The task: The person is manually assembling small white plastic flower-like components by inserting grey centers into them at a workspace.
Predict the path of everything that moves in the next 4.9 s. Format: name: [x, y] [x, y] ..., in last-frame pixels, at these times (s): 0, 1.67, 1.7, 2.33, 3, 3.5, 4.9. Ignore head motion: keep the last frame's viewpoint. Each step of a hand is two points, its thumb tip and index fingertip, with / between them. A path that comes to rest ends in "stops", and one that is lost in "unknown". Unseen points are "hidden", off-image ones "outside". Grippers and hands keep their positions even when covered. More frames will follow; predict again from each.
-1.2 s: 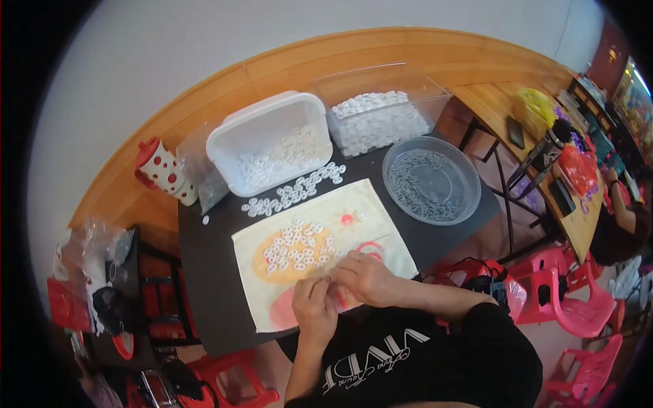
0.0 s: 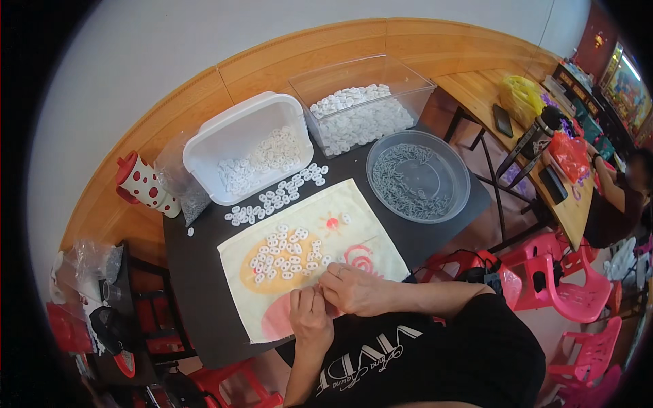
left hand: [323, 299]/[321, 291] [328, 292]/[323, 287] [328, 292]/[324, 287] [321, 285]/[321, 280] [329, 287]/[330, 280] [325, 286]/[325, 278] [318, 290]/[314, 283]
right hand: [336, 301]/[332, 290] [330, 242]/[323, 238] [330, 242]/[323, 238] [363, 257]/[352, 251] [421, 193]/[420, 190] [417, 181]/[416, 176] [326, 280]/[323, 282]

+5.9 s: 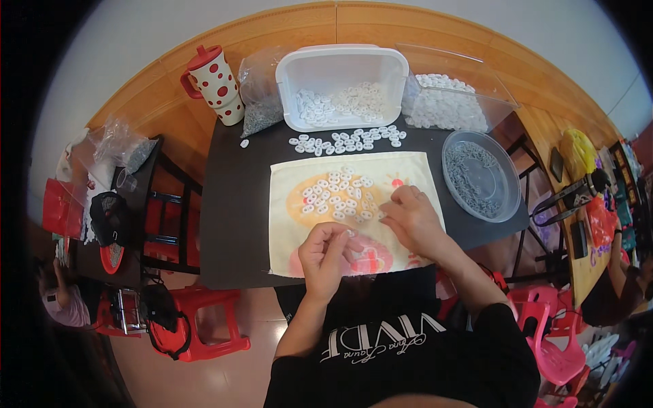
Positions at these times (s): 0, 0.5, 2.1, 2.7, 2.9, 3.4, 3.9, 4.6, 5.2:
small white plastic insert: [351, 234] [354, 228] [365, 239] [369, 243] [368, 242] [369, 245] stops
white oval plastic shell: [381, 214] hidden [369, 248] [370, 250] [369, 250] [371, 251] [371, 252] [372, 252] [374, 245]
left hand: [344, 234]/[347, 226] [349, 232]/[350, 216] [355, 240]/[360, 231] [360, 244]/[363, 231] [360, 244]/[363, 231] [361, 247]/[367, 232] [362, 247]/[367, 241] [363, 250]/[371, 242] [364, 254]/[372, 238]
right hand: [390, 219]/[388, 209] [380, 242]/[381, 233] [374, 253]/[374, 238] [375, 255]/[371, 231] [376, 257]/[370, 233] [376, 256]/[372, 233] [376, 255]/[371, 239] [377, 255]/[374, 241] [379, 251]/[378, 238]

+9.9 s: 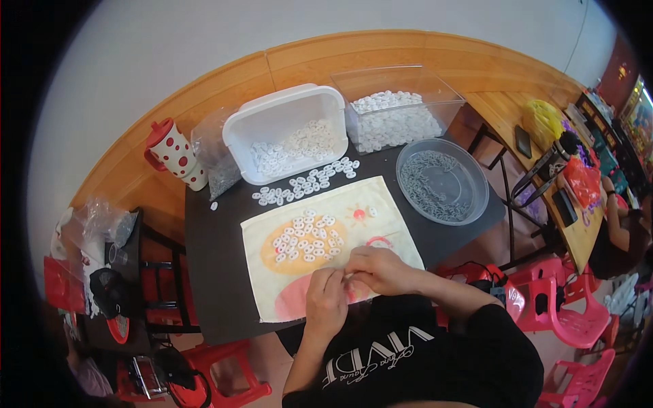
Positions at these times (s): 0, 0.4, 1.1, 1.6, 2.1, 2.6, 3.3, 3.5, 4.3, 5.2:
small white plastic insert: hidden hidden [341, 233] [341, 265] hidden hidden [342, 266] [350, 269] [341, 268] [334, 262]
left hand: [342, 283]/[342, 271] [347, 280]/[344, 270] [343, 280]/[338, 269] [337, 271]/[335, 262] [339, 276]/[341, 262] [338, 275]/[340, 266] [341, 273]/[341, 261] [342, 272]/[343, 265] [335, 271]/[336, 266] [329, 267]/[330, 258]
right hand: [355, 278]/[354, 272] [390, 89]/[390, 85] [344, 235]/[341, 232] [353, 255]/[349, 251] [341, 236]/[339, 231] [344, 236]/[343, 232] [352, 267]/[348, 263] [368, 256]/[365, 252] [434, 183]/[428, 179] [429, 178]/[434, 178]

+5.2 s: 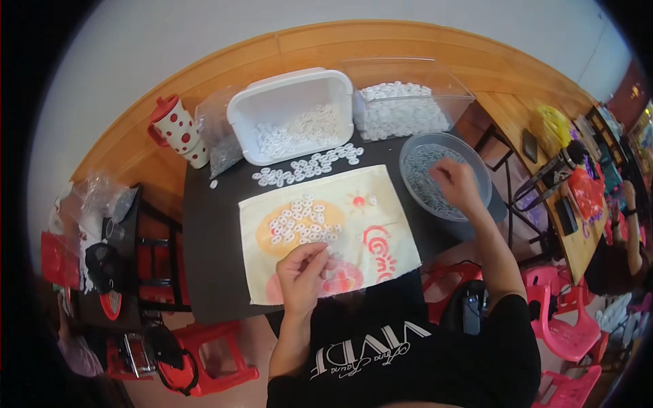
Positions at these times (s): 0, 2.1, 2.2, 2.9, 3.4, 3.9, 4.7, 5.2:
small white plastic insert: [330, 248] [338, 254] [337, 253] [341, 258] [335, 252] [339, 255] [328, 247] [306, 248]
left hand: [324, 253]/[326, 244] [331, 258]/[334, 249] [331, 259]/[334, 249] [335, 262]/[340, 257] [331, 259]/[331, 249] [336, 259]/[337, 254] [325, 253]/[325, 245] [302, 251]/[302, 241]
right hand: [433, 171]/[437, 172] [347, 257]/[346, 251] [347, 258]/[346, 252] [346, 261]/[347, 257] [340, 261]/[342, 250] [348, 253]/[347, 250] [357, 240]/[352, 232] [346, 252]/[340, 247]

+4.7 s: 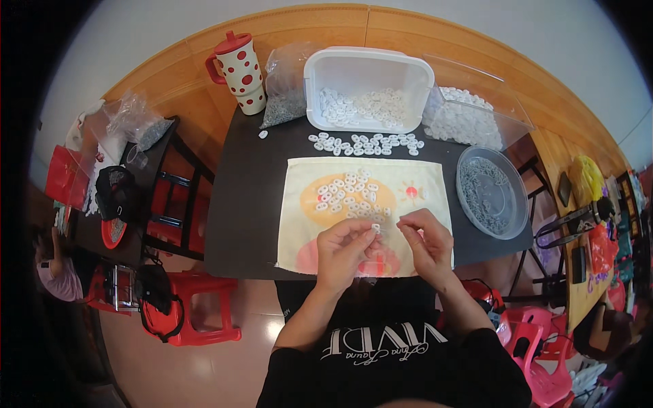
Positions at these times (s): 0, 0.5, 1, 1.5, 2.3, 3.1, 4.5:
small white plastic insert: [375, 227] [353, 223] [379, 235] [382, 240] [382, 243] [379, 244] hidden
left hand: [370, 233]/[373, 225] [348, 224]/[351, 214] [371, 237]/[373, 231] [371, 242]/[375, 238] [368, 244]/[373, 241] [365, 245]/[372, 242] [364, 250]/[377, 243]
right hand: [406, 228]/[404, 219] [387, 237]/[382, 231] [384, 247]/[387, 232] [385, 248]/[385, 229] [386, 249]/[385, 236] [388, 251]/[385, 243] [389, 254]/[387, 248]

